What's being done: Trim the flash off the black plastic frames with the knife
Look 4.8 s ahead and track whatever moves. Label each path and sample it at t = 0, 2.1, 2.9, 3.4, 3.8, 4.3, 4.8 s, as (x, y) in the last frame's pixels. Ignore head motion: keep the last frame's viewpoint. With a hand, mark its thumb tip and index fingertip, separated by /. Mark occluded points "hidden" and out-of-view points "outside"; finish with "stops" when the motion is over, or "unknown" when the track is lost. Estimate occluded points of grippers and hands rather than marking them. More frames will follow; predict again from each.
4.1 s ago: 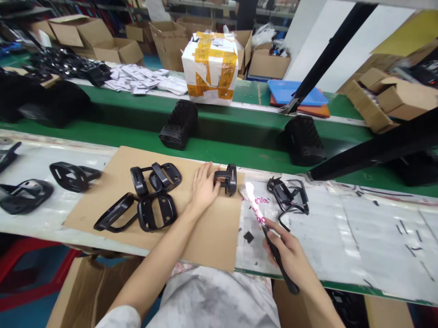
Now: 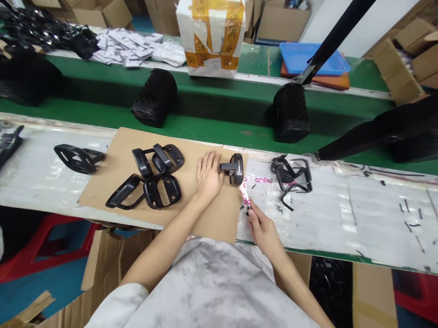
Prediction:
black-handled tool with white wrapped head: (248, 206) (251, 185) (258, 202) (261, 211) (265, 203) (251, 202) (250, 203)
black plastic frame with loop handle: (233, 169) (236, 186) (231, 182) (227, 187) (230, 184) (232, 170) (233, 169)
left hand: (221, 169)/(220, 155) (234, 187)/(219, 208) (218, 178)/(224, 164) (220, 182)/(224, 169) (219, 179)/(225, 161) (223, 171)/(223, 157) (219, 170)/(219, 153)
right hand: (252, 208)/(246, 199) (239, 207)/(250, 216) unknown

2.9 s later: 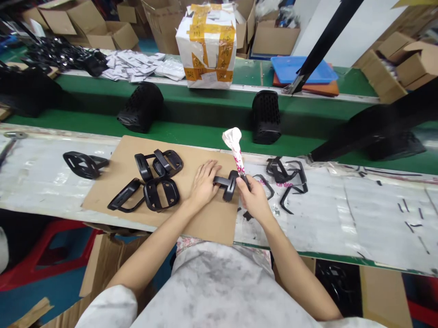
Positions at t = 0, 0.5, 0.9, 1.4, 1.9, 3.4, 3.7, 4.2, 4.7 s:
black-handled tool with white wrapped head: (253, 203) (257, 212) (261, 205) (247, 204) (247, 205) (247, 201) (258, 195) (250, 198) (255, 207)
black plastic frame with loop handle: (228, 185) (225, 190) (227, 187) (229, 173) (230, 172) (231, 171) (228, 171) (229, 175) (232, 181)
left hand: (215, 181)/(221, 167) (217, 185)/(221, 173) (217, 182)/(222, 165) (220, 174)/(221, 161) (217, 173)/(217, 158) (217, 173)/(216, 158) (214, 172)/(216, 158) unknown

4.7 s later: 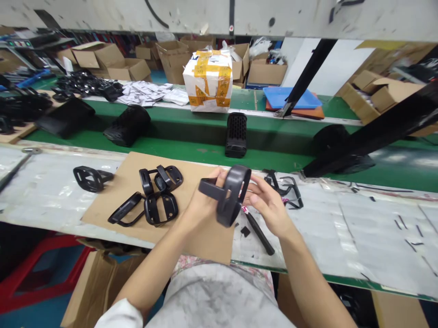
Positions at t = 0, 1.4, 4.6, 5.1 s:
black plastic frame with loop handle: (229, 194) (240, 171) (61, 197) (61, 197)
left hand: (228, 175)/(230, 184) (223, 179)/(226, 179) (115, 170)/(115, 168) (158, 172)/(165, 165)
right hand: (247, 192)/(240, 172) (234, 176)/(230, 179) unknown

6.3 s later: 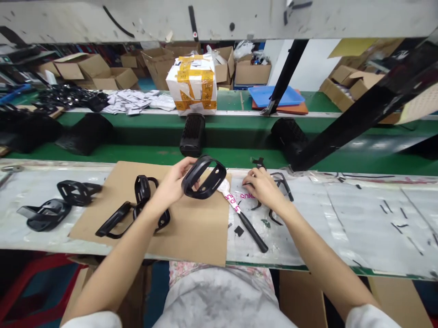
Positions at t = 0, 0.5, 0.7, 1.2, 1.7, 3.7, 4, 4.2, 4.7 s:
black plastic frame with loop handle: (203, 178) (219, 185) (222, 188) (221, 190) (220, 190) (229, 191) (237, 187) (244, 181) (242, 184)
thin black U-shaped strip: (257, 202) (230, 172) (231, 175) (231, 177) hidden hidden hidden hidden hidden
left hand: (204, 170)/(203, 169) (217, 175)/(220, 177) (219, 178)/(221, 178) (218, 187)/(218, 184) (213, 171)/(219, 184) (217, 172)/(220, 187) (222, 181)/(226, 192) (228, 186)/(231, 190) (228, 187)/(229, 194)
right hand: (246, 184)/(243, 185) (229, 171)/(232, 172) (233, 176)/(233, 179) (231, 180)/(230, 176) (221, 193)/(223, 170) unknown

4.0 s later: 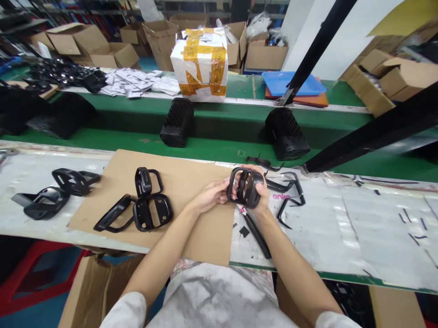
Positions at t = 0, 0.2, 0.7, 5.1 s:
black plastic frame with loop handle: (246, 187) (254, 181) (252, 184) (242, 190)
left hand: (230, 180)/(233, 191) (237, 187)/(239, 190) (237, 188)/(237, 194) (132, 145)/(157, 163)
right hand: (257, 183)/(245, 168) (268, 176)/(256, 164) (269, 178)/(253, 166) (248, 184)/(239, 167)

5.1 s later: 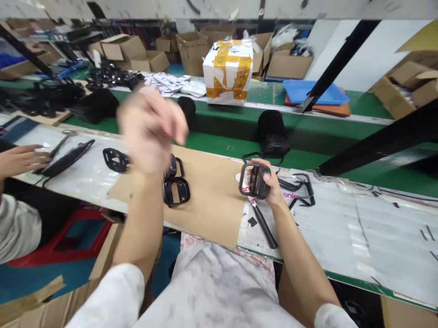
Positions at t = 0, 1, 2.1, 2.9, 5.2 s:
black-handled tool with white wrapped head: (258, 213) (260, 202) (252, 210) (251, 213) (267, 191)
black plastic frame with loop handle: (255, 180) (231, 167) (239, 175) (239, 177) (236, 179)
left hand: (184, 126)/(194, 144) (224, 169)/(223, 168) (227, 176)/(228, 164) (226, 176)/(227, 163) (227, 178)/(230, 169)
right hand: (262, 175)/(254, 161) (257, 209)/(256, 203) (252, 205)/(247, 206) (251, 203)/(249, 214) (260, 196)/(254, 198)

